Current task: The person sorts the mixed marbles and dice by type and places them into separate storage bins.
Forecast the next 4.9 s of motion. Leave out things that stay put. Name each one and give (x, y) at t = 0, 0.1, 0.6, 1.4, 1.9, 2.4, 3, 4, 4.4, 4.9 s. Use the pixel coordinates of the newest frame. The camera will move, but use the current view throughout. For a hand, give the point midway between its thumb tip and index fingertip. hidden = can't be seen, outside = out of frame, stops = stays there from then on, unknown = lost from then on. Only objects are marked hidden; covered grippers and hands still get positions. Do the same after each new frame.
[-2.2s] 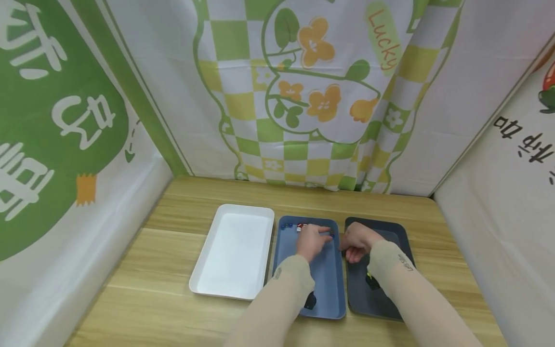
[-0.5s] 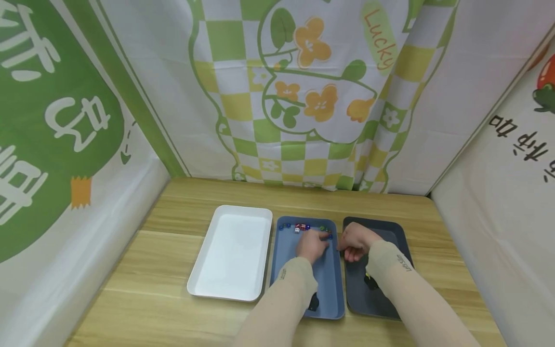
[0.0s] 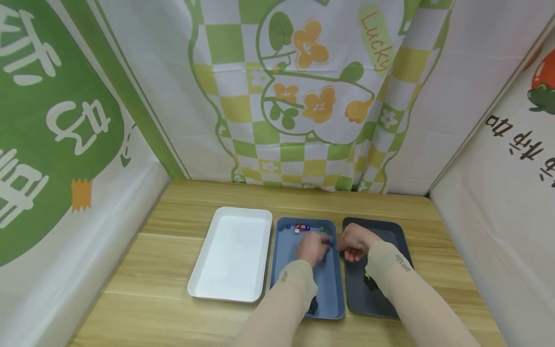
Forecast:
blue glass marble: (330, 245) (330, 245) (331, 245) (330, 239) (309, 223) (286, 216) (267, 218) (261, 226) stops
left hand: (321, 241) (322, 243) (323, 246) (320, 238) (301, 222) (281, 215) (261, 216) (254, 225) stops

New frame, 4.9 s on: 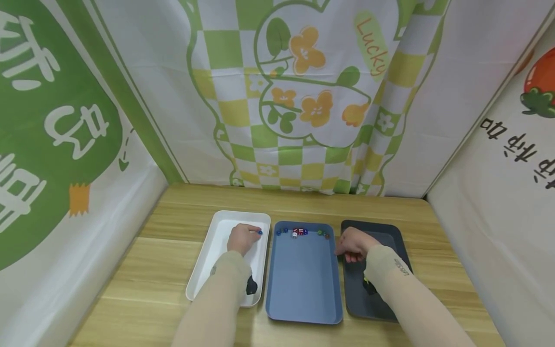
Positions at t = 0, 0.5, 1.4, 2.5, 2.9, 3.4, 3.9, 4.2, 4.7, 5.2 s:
smoky gray glass marble: (328, 237) (328, 237) (328, 237) (328, 237) (328, 237) (328, 237) (328, 243) (330, 251) (329, 252) (329, 239)
left hand: (254, 232) (254, 231) (262, 215) (309, 238) (314, 239) (319, 240) (319, 245) (320, 249) (321, 250) (319, 238)

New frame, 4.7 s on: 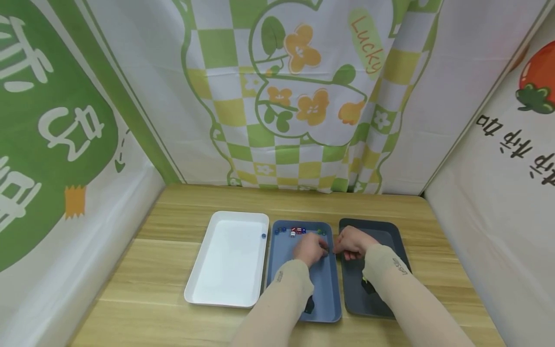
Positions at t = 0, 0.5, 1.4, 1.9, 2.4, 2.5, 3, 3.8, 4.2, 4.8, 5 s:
smoky gray glass marble: (327, 251) (326, 238) (280, 216) (263, 217) (257, 220) (256, 220) (252, 228) (251, 235) (251, 236) stops
left hand: (319, 249) (317, 237) (275, 214) (259, 214) (252, 217) (252, 218) (247, 225) (246, 233) stops

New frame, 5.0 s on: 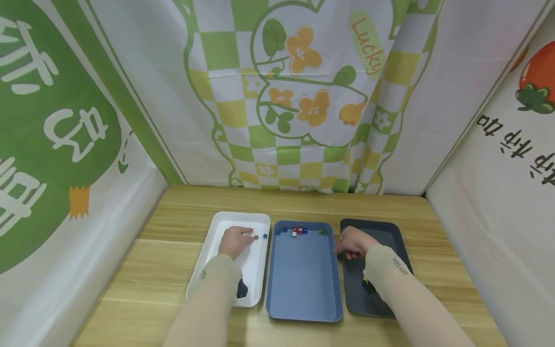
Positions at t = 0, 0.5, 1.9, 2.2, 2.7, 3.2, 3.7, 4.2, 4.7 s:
smoky gray glass marble: (257, 237) (265, 230) stops
pale green glass marble: (324, 233) (324, 233) (324, 233) (324, 233) (324, 233) (324, 233) (324, 233) (324, 233) (326, 247)
left hand: (246, 233) (246, 232) (292, 220) (301, 226) (310, 233) (314, 233) (314, 234) (318, 241) (319, 247)

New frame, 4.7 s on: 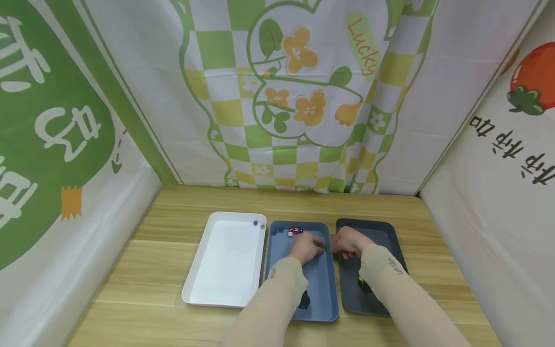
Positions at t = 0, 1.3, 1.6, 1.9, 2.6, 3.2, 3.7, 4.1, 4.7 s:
pale green glass marble: (322, 247) (317, 243) (306, 234) (290, 226) (261, 227) (257, 232) (258, 235) stops
left hand: (315, 247) (311, 242) (299, 233) (282, 225) (255, 225) (250, 232) stops

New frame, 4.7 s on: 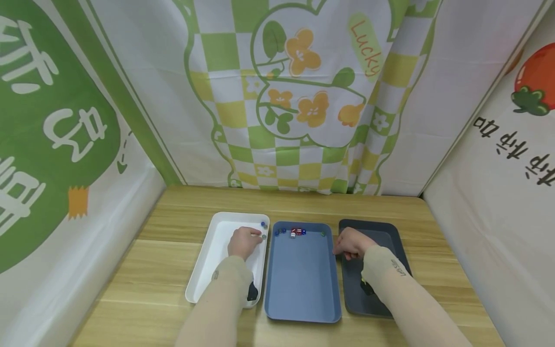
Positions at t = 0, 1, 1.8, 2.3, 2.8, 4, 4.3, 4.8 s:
left hand: (255, 235) (264, 217) (296, 222) (306, 230) (311, 235) (315, 239) stops

